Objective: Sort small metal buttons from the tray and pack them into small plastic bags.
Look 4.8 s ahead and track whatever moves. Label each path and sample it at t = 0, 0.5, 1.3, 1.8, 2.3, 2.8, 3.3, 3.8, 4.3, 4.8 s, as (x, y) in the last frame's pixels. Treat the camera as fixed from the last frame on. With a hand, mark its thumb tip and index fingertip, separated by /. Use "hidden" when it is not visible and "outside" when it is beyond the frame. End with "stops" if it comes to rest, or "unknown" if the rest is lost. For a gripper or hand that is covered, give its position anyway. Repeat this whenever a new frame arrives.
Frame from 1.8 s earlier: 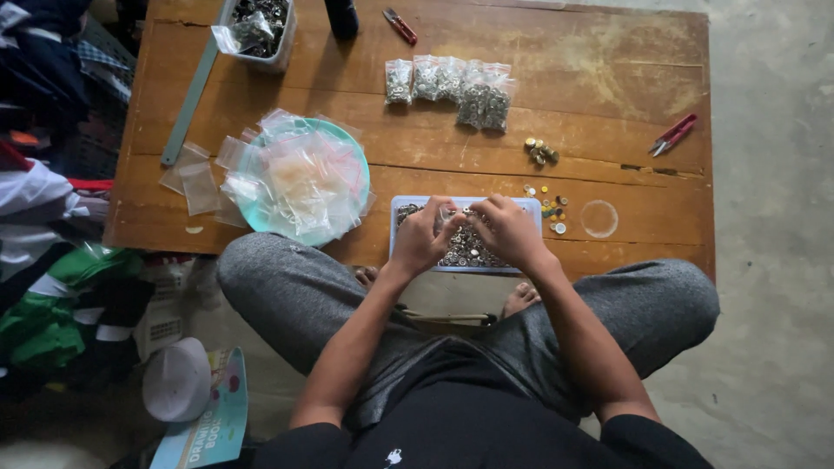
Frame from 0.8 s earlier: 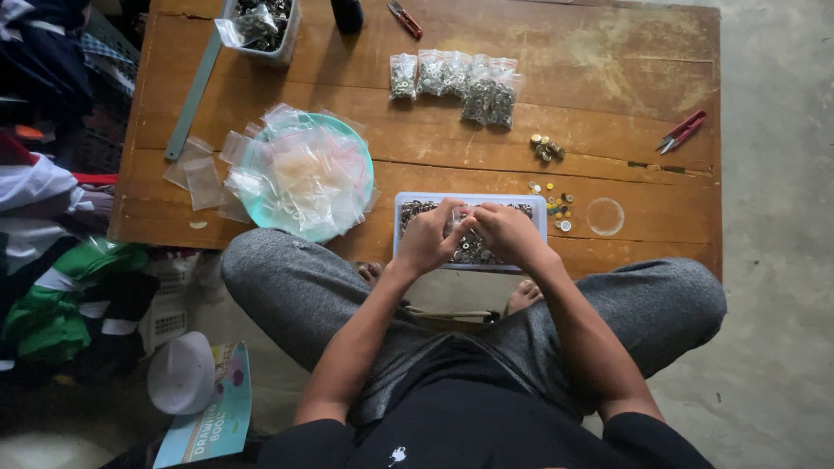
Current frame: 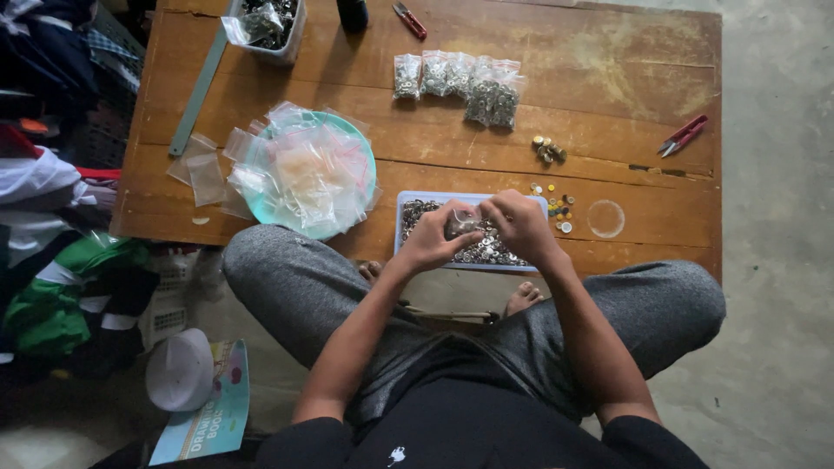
small clear plastic bag of metal buttons: (463, 221) (463, 222) (448, 214) (447, 211) (452, 216) (458, 217) (460, 219) stops
left hand: (483, 239)/(475, 217) (488, 240)/(485, 204) (471, 215)/(465, 207) (468, 210)/(463, 208) (474, 218)/(466, 212) (482, 223)/(470, 216) (482, 226)/(473, 217) (480, 228)/(472, 219) stops
right hand: (484, 207)/(483, 211) (456, 255)/(462, 244) (467, 223)/(473, 220) (468, 220)/(472, 216) (489, 213)/(477, 207) (481, 208)/(469, 196) (477, 209)/(470, 199) (475, 211)/(470, 209) (472, 217)/(471, 214) (479, 219)/(474, 216)

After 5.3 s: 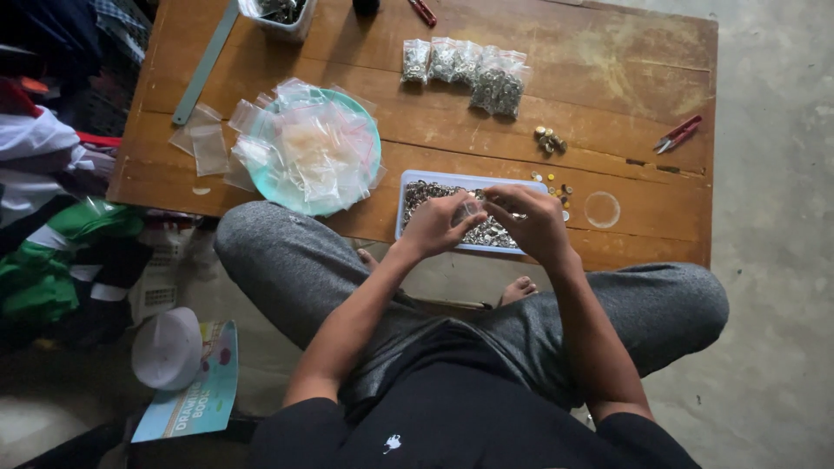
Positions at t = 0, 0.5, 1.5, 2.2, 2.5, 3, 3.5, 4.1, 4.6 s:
small clear plastic bag of metal buttons: (467, 210) (468, 214) (466, 203) (454, 197) (455, 193) (459, 203) (457, 203) (466, 203) (465, 205)
left hand: (484, 217)/(474, 209) (490, 218)/(484, 215) (485, 208)/(475, 206) (475, 197)/(472, 189) (476, 207)/(464, 172) (475, 205)/(476, 183) (476, 202)/(476, 202) (479, 217)/(473, 189) (489, 213)/(474, 186)
right hand: (484, 206)/(484, 192) (485, 209)/(481, 196) (493, 189)/(484, 182) (462, 230)/(463, 211) (474, 216)/(466, 204) (475, 212)/(478, 205) (493, 196)/(488, 190) (483, 216)/(478, 205) (489, 207)/(484, 205)

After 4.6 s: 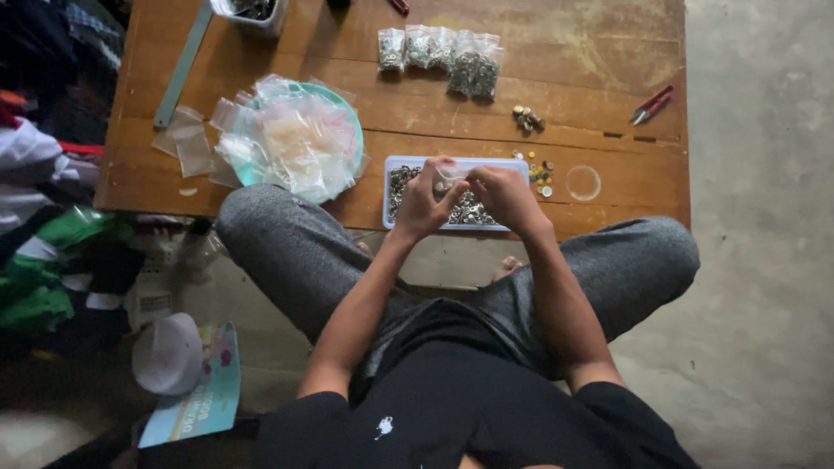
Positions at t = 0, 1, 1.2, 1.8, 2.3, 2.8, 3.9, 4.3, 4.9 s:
left hand: (470, 187)/(454, 163) (472, 194)/(465, 183) (473, 195)/(464, 181) (472, 195)/(463, 181) (473, 196)/(464, 183) (459, 175)/(452, 174) (468, 184)/(458, 178) (476, 199)/(468, 186) (467, 186)/(463, 161)
right hand: (472, 184)/(467, 182) (468, 174)/(463, 168) (468, 172)/(467, 166) (468, 179)/(467, 174) (474, 168)/(473, 163) (445, 203)/(451, 196) (471, 167)/(461, 155) (467, 177)/(464, 167) (469, 193)/(465, 187)

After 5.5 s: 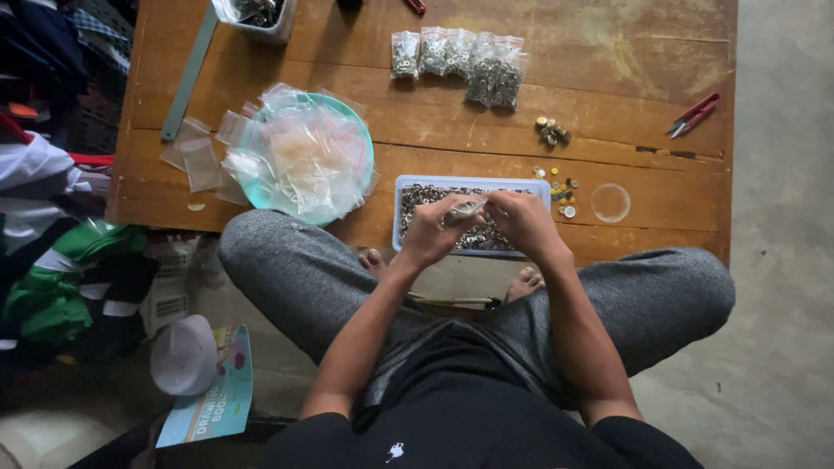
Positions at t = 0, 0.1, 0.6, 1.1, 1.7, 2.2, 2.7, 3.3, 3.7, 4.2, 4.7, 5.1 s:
small clear plastic bag of metal buttons: (464, 211) (471, 217) (468, 212) (469, 227) (487, 250) (473, 228) (472, 231) (464, 223) (466, 218) (472, 220) (472, 208) (468, 196)
left hand: (484, 217)/(481, 202) (485, 227)/(480, 211) (487, 224)/(481, 205) (494, 233)/(486, 216) (509, 261)/(503, 243) (500, 234)/(488, 221) (501, 266)/(484, 220) (487, 227)/(477, 218) (484, 218)/(483, 212) (494, 228)/(487, 215) (494, 212)/(485, 206) (487, 203)/(487, 195)
right hand: (488, 207)/(479, 204) (490, 207)/(477, 197) (494, 193)/(488, 184) (478, 211)/(476, 206) (494, 241)/(499, 226) (501, 222)/(500, 205) (475, 244)/(468, 217) (489, 226)/(483, 215) (495, 212)/(482, 203) (511, 201)/(479, 187) (490, 198)/(467, 182) (493, 205)/(493, 199)

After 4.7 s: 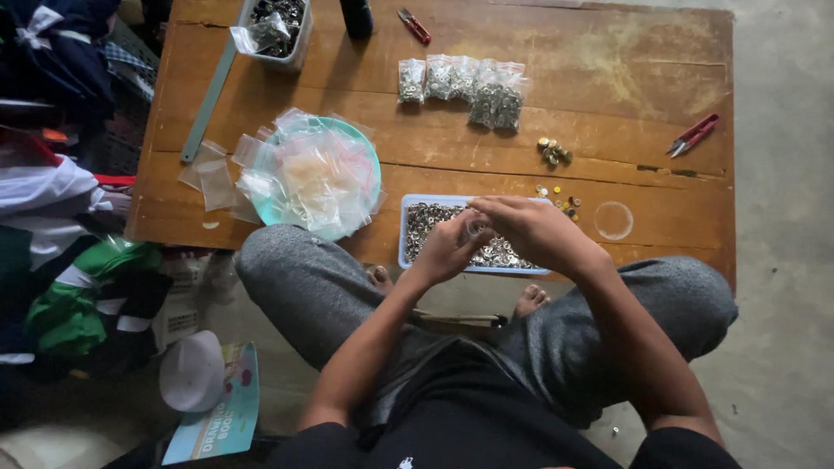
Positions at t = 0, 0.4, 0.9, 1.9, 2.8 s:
left hand: (496, 233)/(487, 227) (489, 224)/(489, 216) (490, 228)/(482, 195) (477, 225)/(477, 208) (483, 238)/(479, 223)
right hand: (491, 220)/(469, 205) (496, 225)/(496, 220) (494, 231)/(490, 222) (491, 211)/(484, 218) (496, 223)/(483, 216)

